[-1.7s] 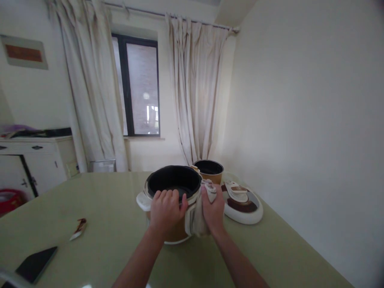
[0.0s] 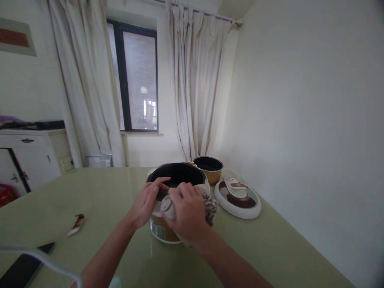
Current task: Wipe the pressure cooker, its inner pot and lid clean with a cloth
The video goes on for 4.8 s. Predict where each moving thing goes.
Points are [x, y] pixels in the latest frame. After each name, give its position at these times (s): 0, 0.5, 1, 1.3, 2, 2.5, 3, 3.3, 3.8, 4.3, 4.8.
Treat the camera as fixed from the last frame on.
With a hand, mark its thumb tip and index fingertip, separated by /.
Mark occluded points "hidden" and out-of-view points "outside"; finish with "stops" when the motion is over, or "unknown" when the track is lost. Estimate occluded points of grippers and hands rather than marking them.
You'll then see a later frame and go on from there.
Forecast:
brown and white pressure cooker body: [176, 198] [175, 199] [176, 202] [177, 201] [179, 201] [177, 203] [177, 203] [183, 202] [183, 205] stops
beige patterned cloth: [187, 210] [184, 208] [207, 203] [192, 211] [206, 204] [213, 200] [206, 218] [220, 193] [216, 215] [218, 207] [218, 206]
left hand: [158, 185]/[169, 178] [151, 184]/[164, 175] [157, 186]/[168, 195] [156, 188]/[165, 200] [167, 193]/[173, 203] [176, 213]/[171, 206] [183, 208]/[181, 206] [208, 204]/[199, 208] [184, 212]/[180, 205] [199, 210]/[190, 209] [193, 217]/[176, 207]
right hand: [163, 204]/[170, 196] [156, 203]/[161, 191] [195, 193]/[200, 195] [181, 215]/[182, 213] unknown

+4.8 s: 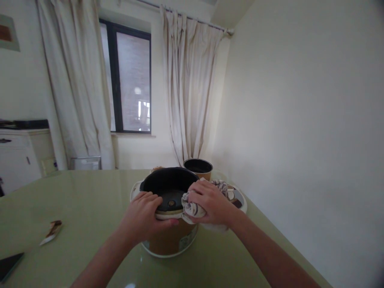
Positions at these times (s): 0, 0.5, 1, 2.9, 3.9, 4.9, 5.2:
brown and white pressure cooker body: [169, 210] [167, 209] [168, 208] [169, 206] [174, 200] stops
beige patterned cloth: [201, 208] [207, 205] [212, 201] [198, 222] [195, 222] [194, 208] [179, 209]
left hand: [176, 220]/[160, 210] [182, 216]/[163, 212] [180, 214]/[163, 212] [180, 215]/[164, 208] [186, 199]/[175, 201] [165, 190]/[166, 200] [156, 186]/[158, 199]
right hand: [189, 212]/[190, 200] [195, 209]/[196, 200] [197, 205]/[199, 199] [206, 197]/[204, 196] [207, 198]/[206, 195] [180, 200]/[181, 196] [152, 217]/[155, 202]

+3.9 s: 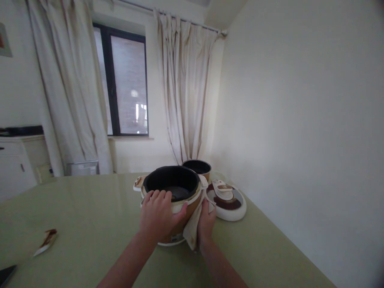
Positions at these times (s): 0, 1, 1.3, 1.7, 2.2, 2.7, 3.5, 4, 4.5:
beige patterned cloth: [194, 224] [192, 210] [177, 212] [192, 210] [193, 227] [196, 228] [197, 220] [192, 232] [193, 221]
left hand: [183, 201]/[172, 203] [162, 192]/[163, 203] [153, 189]/[155, 202] [154, 188]/[158, 200] [161, 190]/[157, 203] [174, 193]/[170, 205] [176, 193]/[172, 203] [175, 216]/[173, 200] [187, 205]/[173, 197]
right hand: [205, 199]/[205, 196] [177, 202]/[178, 198] [149, 221]/[152, 205] [176, 221]/[177, 208] [183, 237]/[184, 230] [205, 201]/[203, 201] [207, 194]/[204, 195] [197, 211]/[203, 203] [201, 202]/[206, 197]

